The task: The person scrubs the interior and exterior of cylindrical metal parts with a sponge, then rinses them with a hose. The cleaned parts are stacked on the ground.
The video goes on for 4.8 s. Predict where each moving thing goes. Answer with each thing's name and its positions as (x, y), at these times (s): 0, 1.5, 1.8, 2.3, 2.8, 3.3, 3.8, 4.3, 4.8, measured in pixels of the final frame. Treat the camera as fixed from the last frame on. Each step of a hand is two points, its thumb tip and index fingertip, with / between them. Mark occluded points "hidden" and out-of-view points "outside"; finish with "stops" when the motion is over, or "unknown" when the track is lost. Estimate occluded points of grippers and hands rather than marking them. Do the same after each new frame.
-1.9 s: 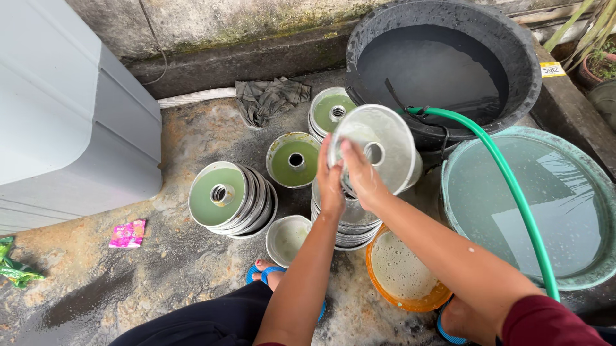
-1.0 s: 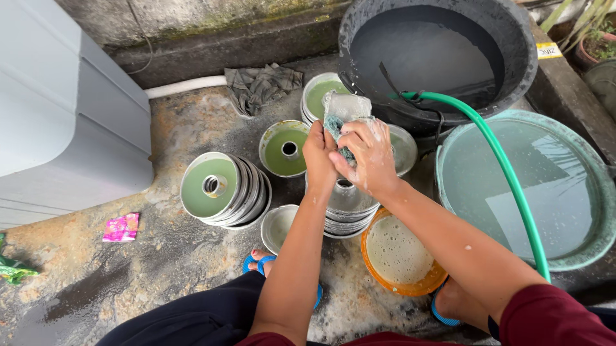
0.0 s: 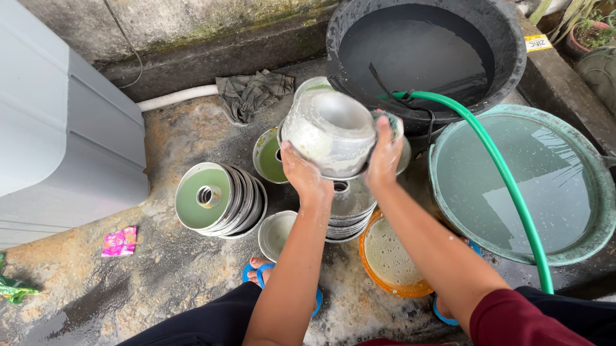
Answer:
aluminum ring cake pan: (329, 135) (335, 175) (338, 190) stops
aluminum ring cake pan: (274, 155) (274, 155) (274, 155) (287, 157) (294, 162) (280, 156) (278, 133) (301, 115) (325, 104)
blue-green scrubbing sponge: (387, 125) (403, 138) (350, 130) (300, 144) (300, 139) (301, 133) (454, 185) (390, 251) (383, 258)
left hand: (287, 140)/(294, 129) (366, 205)/(360, 192) (296, 141)/(295, 142) (298, 184)/(290, 189) (302, 199)/(295, 203) (308, 183)/(308, 180) (300, 154)/(303, 158) (287, 144)/(290, 146) (325, 140)/(326, 132)
right hand: (383, 118)/(377, 114) (411, 106)/(393, 123) (332, 127)/(335, 119) (298, 154)/(294, 124) (304, 138)/(303, 136) (297, 124)/(301, 120) (425, 186)/(431, 176) (384, 263)/(385, 240) (372, 251)/(369, 243)

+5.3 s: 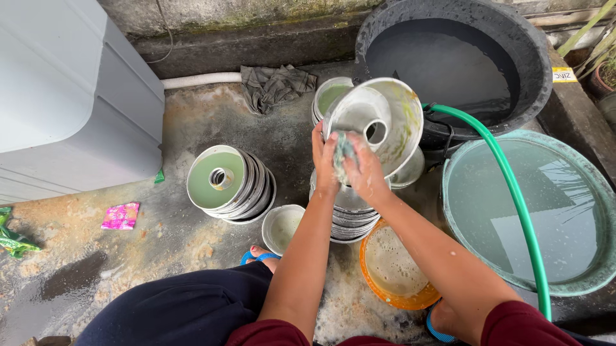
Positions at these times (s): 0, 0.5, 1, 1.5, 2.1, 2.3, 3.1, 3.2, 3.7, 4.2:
aluminum ring cake pan: (373, 129) (360, 132) (347, 139) (344, 122) (351, 131) (350, 121) (357, 122) (362, 128) (351, 135) (354, 147)
blue-green scrubbing sponge: (344, 157) (327, 156) (335, 175) (335, 158) (328, 164) (338, 154) (344, 157) (333, 167) (325, 163) (376, 128)
left hand: (331, 132)/(324, 117) (317, 141)/(313, 120) (321, 139)/(313, 115) (320, 142)/(303, 125) (319, 142)/(311, 118) (325, 143)/(305, 121) (336, 149)/(313, 126) (327, 145)/(315, 126) (323, 142)/(312, 117) (322, 145)/(314, 120)
right hand: (350, 154)/(351, 130) (317, 173)/(318, 134) (338, 184)/(327, 167) (339, 176)/(331, 160) (338, 177)/(327, 162) (339, 171)/(337, 157) (343, 170)/(342, 159) (336, 176)/(334, 153) (338, 179)/(330, 163) (368, 178)/(359, 168)

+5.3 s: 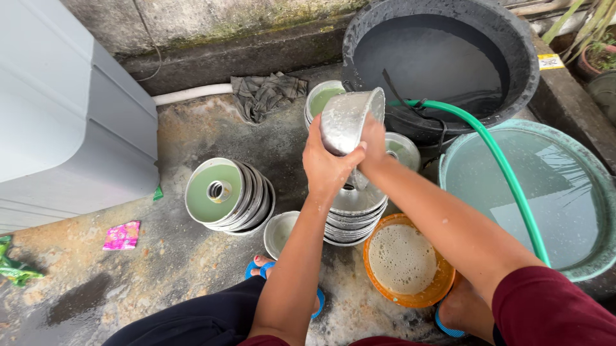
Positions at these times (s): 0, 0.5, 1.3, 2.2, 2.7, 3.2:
aluminum ring cake pan: (351, 121) (353, 123) (358, 132) (359, 136) (359, 134) (346, 125)
blue-green scrubbing sponge: hidden hidden (329, 126) (346, 138) (344, 144) (341, 150)
left hand: (362, 147)/(320, 115) (365, 149)/(321, 115) (324, 145)/(311, 123) (345, 146)/(317, 120) (374, 158)/(332, 123) (332, 144)/(301, 124)
right hand: (348, 131)/(346, 120) (346, 123)/(348, 119) (324, 134)/(328, 105) (352, 122)/(336, 124) (355, 133)/(356, 116) (330, 143)/(323, 143)

